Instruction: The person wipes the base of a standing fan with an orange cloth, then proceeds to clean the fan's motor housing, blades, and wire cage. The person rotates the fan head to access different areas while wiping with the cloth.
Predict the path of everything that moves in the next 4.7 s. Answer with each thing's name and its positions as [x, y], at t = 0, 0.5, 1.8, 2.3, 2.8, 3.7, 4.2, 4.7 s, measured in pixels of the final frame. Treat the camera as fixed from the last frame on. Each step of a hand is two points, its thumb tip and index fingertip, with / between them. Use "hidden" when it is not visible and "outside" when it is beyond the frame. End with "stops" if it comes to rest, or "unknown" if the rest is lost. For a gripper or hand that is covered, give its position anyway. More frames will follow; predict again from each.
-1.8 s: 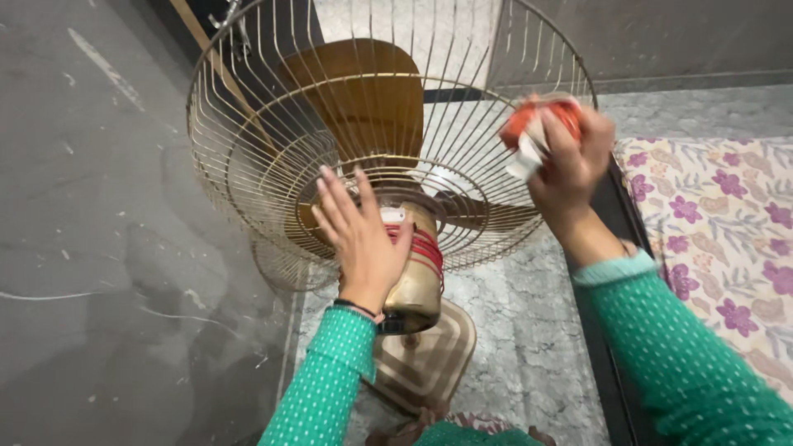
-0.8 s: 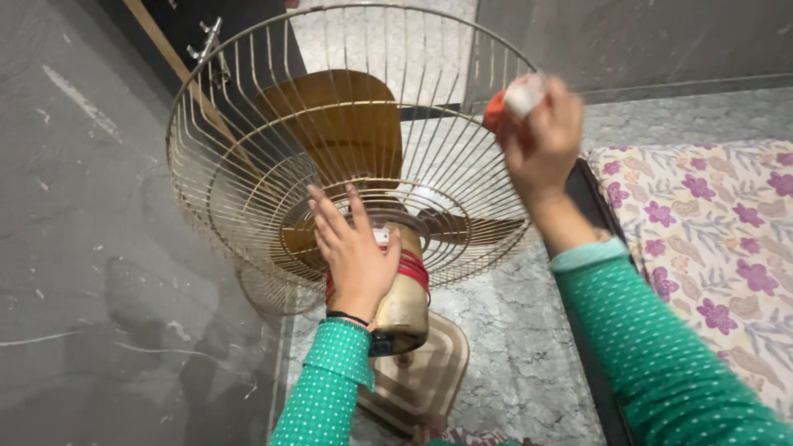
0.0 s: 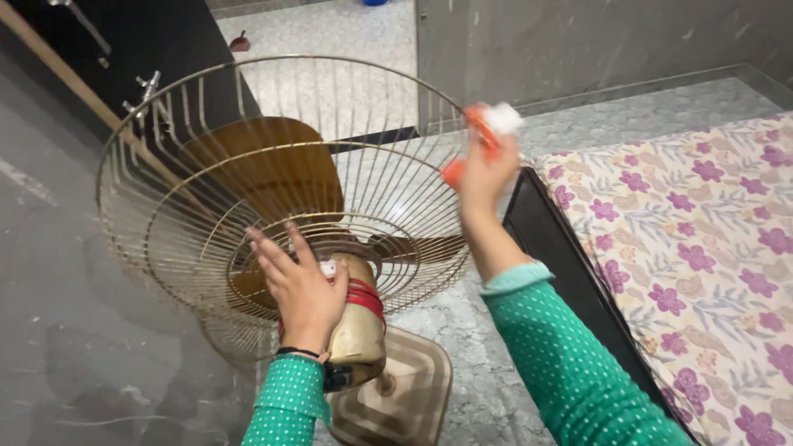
orange cloth: [481, 136] [481, 146] [438, 95] [414, 87] [215, 78] [178, 135] [132, 220] [93, 192]
standing fan with wire cage: [325, 248] [325, 241] [334, 241] [320, 244] [301, 246] [287, 249] [287, 253] [290, 256]
left hand: [341, 259]/[284, 219] [339, 258]/[284, 219] [331, 263]/[289, 260] [337, 266]/[301, 267] [326, 261]/[288, 256] [188, 139]/[170, 122] [143, 206]/[121, 203] [74, 188]/[78, 185]
right hand: [474, 131]/[480, 119] [492, 159]/[497, 150] [417, 126]/[432, 85] [397, 94]/[414, 91] [183, 124]/[167, 111] [263, 63]/[286, 57] [260, 70]/[287, 63] [267, 74]/[293, 63]

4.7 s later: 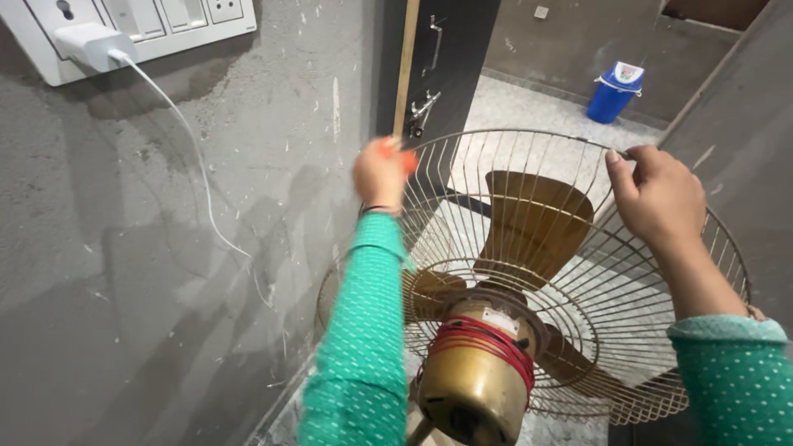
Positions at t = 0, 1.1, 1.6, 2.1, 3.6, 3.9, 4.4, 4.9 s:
orange cloth: [400, 157] [354, 205] [499, 217] [378, 275] [587, 315] [451, 258] [400, 243] [613, 251]
left hand: [395, 148]/[395, 148] [348, 194]/[340, 191] [514, 229]/[515, 221] [373, 265]/[365, 263] [594, 315]/[582, 299] [445, 254]/[443, 252] [398, 235]/[385, 241] [604, 250]/[595, 236]

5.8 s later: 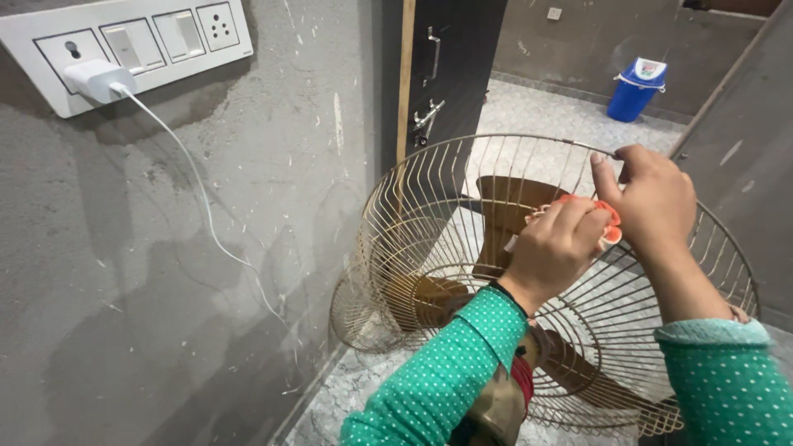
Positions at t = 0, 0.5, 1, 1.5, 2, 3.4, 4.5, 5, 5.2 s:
orange cloth: [597, 221] [372, 222] [568, 263] [494, 290] [526, 332] [424, 341] [491, 322] [501, 326] [511, 330]
standing fan with wire cage: [511, 305] [504, 299] [509, 302] [518, 320] [532, 322] [503, 316] [505, 306] stops
left hand: [602, 220]/[595, 209] [363, 215]/[351, 212] [569, 278]/[567, 259] [488, 270]/[477, 268] [488, 325]/[488, 304] [451, 391]/[431, 372] [488, 354]/[469, 317] [504, 370]/[475, 326] [499, 371]/[474, 322]
right hand: [595, 161]/[618, 161] [595, 161]/[616, 162] [595, 161]/[617, 162] [583, 205]/[594, 175] [518, 340]/[518, 301] [420, 347]/[425, 339] [484, 338]/[485, 308] [497, 342]/[499, 310] [505, 350]/[511, 317]

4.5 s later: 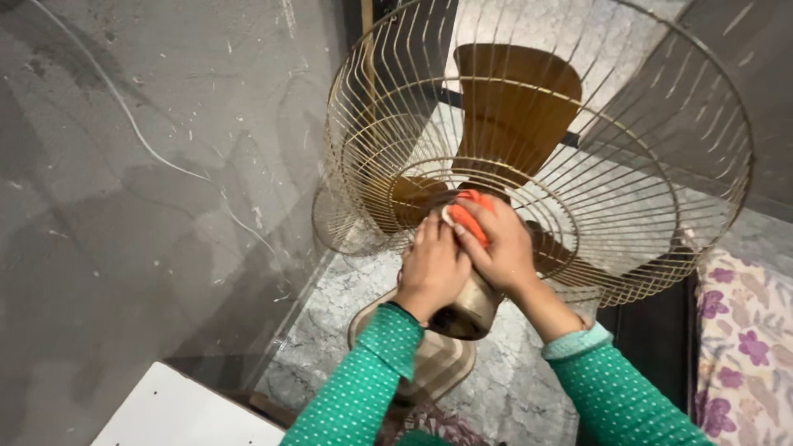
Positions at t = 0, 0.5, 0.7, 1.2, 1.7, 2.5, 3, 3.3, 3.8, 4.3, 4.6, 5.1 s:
orange cloth: [468, 216] [479, 219] [489, 222] [499, 234] [501, 200] [503, 153] [481, 172] [469, 134] [399, 151] [403, 83] [391, 157] [418, 39]
standing fan with wire cage: [483, 198] [488, 193] [486, 194] [485, 199] [485, 174] [477, 128] [482, 126] [475, 120] [450, 112] [450, 115] [465, 128] [445, 110]
left hand: [465, 247]/[447, 213] [481, 261]/[452, 221] [477, 262]/[452, 218] [486, 274]/[463, 227] [489, 240]/[465, 196] [486, 193]/[472, 148] [458, 182]/[467, 150] [443, 183]/[450, 155] [392, 62]/[389, 13] [385, 53]/[395, 30] [390, 63]/[397, 31] [387, 57]/[395, 27]
right hand: [461, 232]/[463, 202] [475, 235]/[477, 203] [483, 242]/[489, 210] [488, 254]/[503, 220] [489, 219]/[502, 186] [489, 162]/[506, 141] [470, 200]/[480, 167] [455, 145]/[473, 126] [397, 173]/[392, 144] [389, 96]/[390, 75] [375, 177]/[375, 163] [393, 56]/[409, 30]

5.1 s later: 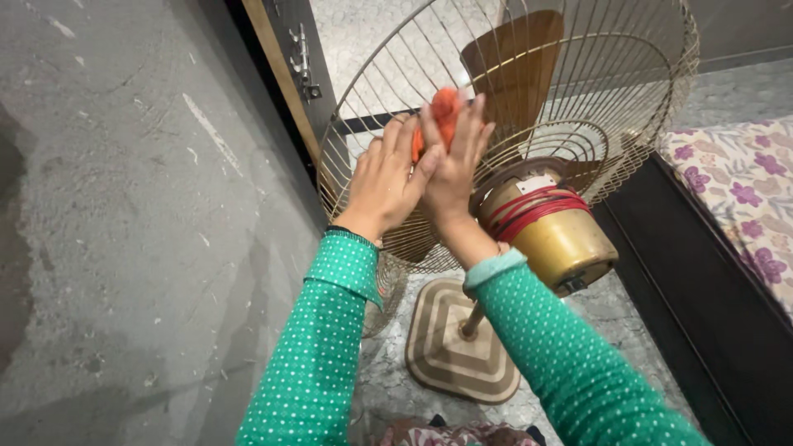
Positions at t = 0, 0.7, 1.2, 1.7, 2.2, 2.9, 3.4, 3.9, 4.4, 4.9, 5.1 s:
orange cloth: [442, 114] [448, 169] [423, 237] [423, 229] [417, 250] [454, 278] [471, 162] [456, 235] [462, 208] [458, 187] [486, 179]
left hand: [438, 154]/[413, 115] [435, 164]/[416, 119] [442, 166]/[416, 116] [441, 168]/[415, 115] [445, 173]/[416, 118] [439, 178]/[412, 119] [439, 170]/[415, 117] [440, 172]/[415, 118] [440, 169]/[416, 116] stops
right hand: [419, 144]/[428, 110] [431, 201]/[438, 170] [422, 257]/[411, 244] [370, 239]/[367, 220] [414, 267]/[405, 254] [455, 262]/[453, 266] [446, 178]/[479, 162] [447, 247]/[462, 231] [451, 201]/[476, 195] [437, 210]/[457, 183] [466, 212]/[487, 179]

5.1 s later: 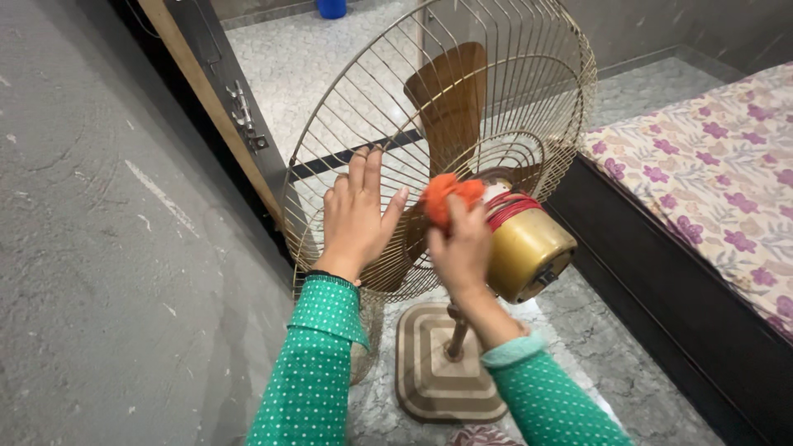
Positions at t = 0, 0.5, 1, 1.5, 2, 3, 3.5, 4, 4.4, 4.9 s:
orange cloth: [449, 197] [541, 193] [524, 197] [504, 236] [534, 191] [526, 196] [504, 196] [505, 201] [536, 212] [555, 208]
left hand: [403, 192]/[374, 152] [401, 199]/[374, 151] [397, 204]/[374, 152] [401, 192]/[372, 152] [405, 197]/[366, 146] [404, 209]/[362, 145] [403, 210]/[364, 146] [402, 210]/[363, 145] [400, 208]/[363, 144] [408, 216]/[379, 163]
right hand: [436, 230]/[449, 197] [513, 200]/[541, 198] [503, 213]/[527, 206] [492, 269]/[509, 243] [515, 199]/[536, 197] [507, 218]/[516, 181] [489, 226]/[505, 195] [492, 230]/[507, 195] [525, 232]/[544, 218] [529, 220]/[554, 205]

